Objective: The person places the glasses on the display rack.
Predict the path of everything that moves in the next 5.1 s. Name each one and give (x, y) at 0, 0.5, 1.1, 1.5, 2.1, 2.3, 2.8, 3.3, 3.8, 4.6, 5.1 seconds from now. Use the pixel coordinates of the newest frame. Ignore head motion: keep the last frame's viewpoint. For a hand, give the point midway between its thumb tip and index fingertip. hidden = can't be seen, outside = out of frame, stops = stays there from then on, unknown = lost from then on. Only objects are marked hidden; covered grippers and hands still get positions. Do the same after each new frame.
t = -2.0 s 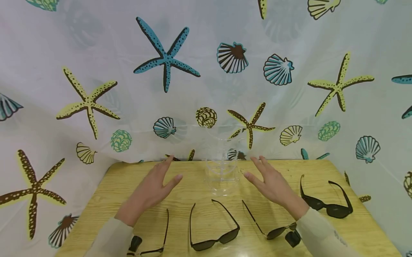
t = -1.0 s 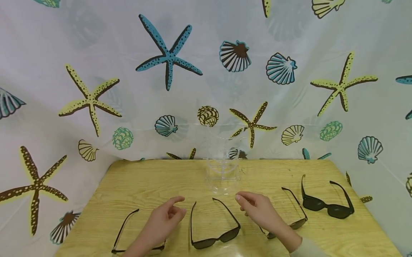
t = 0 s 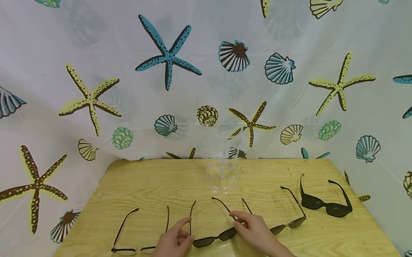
slim black-framed sunglasses: (216, 237) (216, 237) (216, 234) (216, 224) (220, 211) (220, 207) (221, 198) (223, 190) (223, 183) (223, 177) (222, 174)
left hand: (184, 216) (185, 218) (186, 214) (187, 201) (191, 190) (191, 186) (193, 180) (195, 173) (198, 169) (198, 164) (198, 161)
right hand: (217, 209) (217, 212) (218, 210) (220, 203) (224, 192) (223, 189) (223, 182) (223, 176) (223, 170) (223, 164) (223, 163)

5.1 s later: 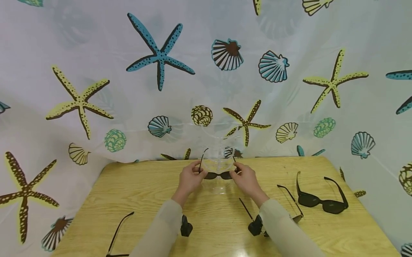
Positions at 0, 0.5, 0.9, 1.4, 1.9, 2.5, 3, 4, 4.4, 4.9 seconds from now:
left hand: (194, 162) (194, 162) (194, 162) (193, 162) (187, 164) (164, 179) (138, 195) (113, 223) (115, 225) (117, 229)
right hand: (219, 163) (218, 163) (218, 163) (218, 163) (220, 163) (212, 173) (195, 188) (165, 221) (157, 230) (153, 233)

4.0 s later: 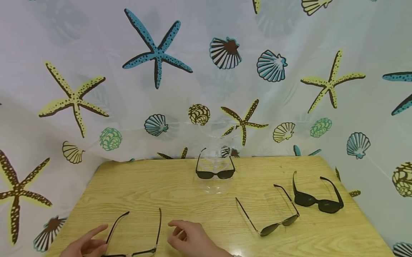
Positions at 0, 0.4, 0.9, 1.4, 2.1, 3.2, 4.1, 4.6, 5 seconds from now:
clear-lens eyeglasses: (129, 255) (129, 255) (129, 255) (131, 256) (150, 242) (189, 208) (206, 191) (214, 182) (217, 175)
right hand: (161, 221) (154, 229) (149, 232) (150, 232) (164, 214) (197, 187) (214, 175) (219, 168) (219, 163)

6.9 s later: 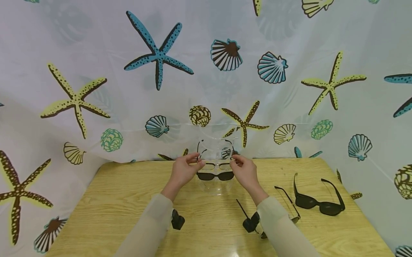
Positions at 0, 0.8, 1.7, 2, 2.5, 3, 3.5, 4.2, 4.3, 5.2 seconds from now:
metal-framed aviator sunglasses: (291, 221) (291, 221) (291, 221) (291, 221) (291, 221) (291, 221) (291, 221) (280, 224) stops
left hand: (192, 154) (193, 154) (192, 154) (191, 154) (192, 162) (213, 186) (232, 207) (245, 218) (245, 220) (249, 224)
right hand: (218, 155) (218, 155) (218, 156) (219, 156) (228, 161) (251, 174) (269, 187) (275, 198) (276, 198) (276, 202)

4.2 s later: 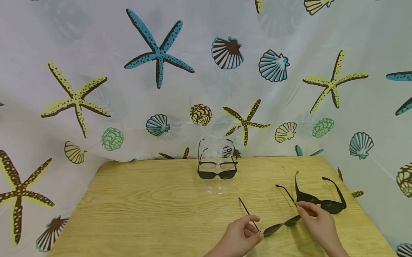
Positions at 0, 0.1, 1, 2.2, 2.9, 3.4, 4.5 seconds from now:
metal-framed aviator sunglasses: (283, 223) (283, 224) (282, 223) (266, 214) (252, 207) (244, 199) (228, 177)
left hand: (246, 217) (247, 218) (250, 222) (234, 208) (218, 196) (210, 188) (195, 167)
right hand: (276, 196) (277, 197) (277, 200) (264, 191) (254, 186) (247, 179) (231, 161)

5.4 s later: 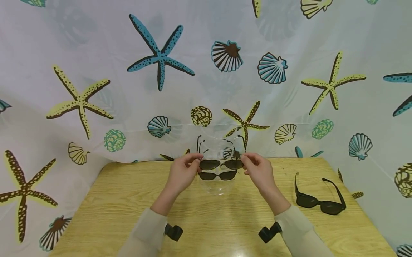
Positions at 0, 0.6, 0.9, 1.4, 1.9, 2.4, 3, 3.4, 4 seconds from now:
metal-framed aviator sunglasses: (222, 163) (220, 157) (219, 155) stops
left hand: (192, 155) (190, 151) (189, 148) stops

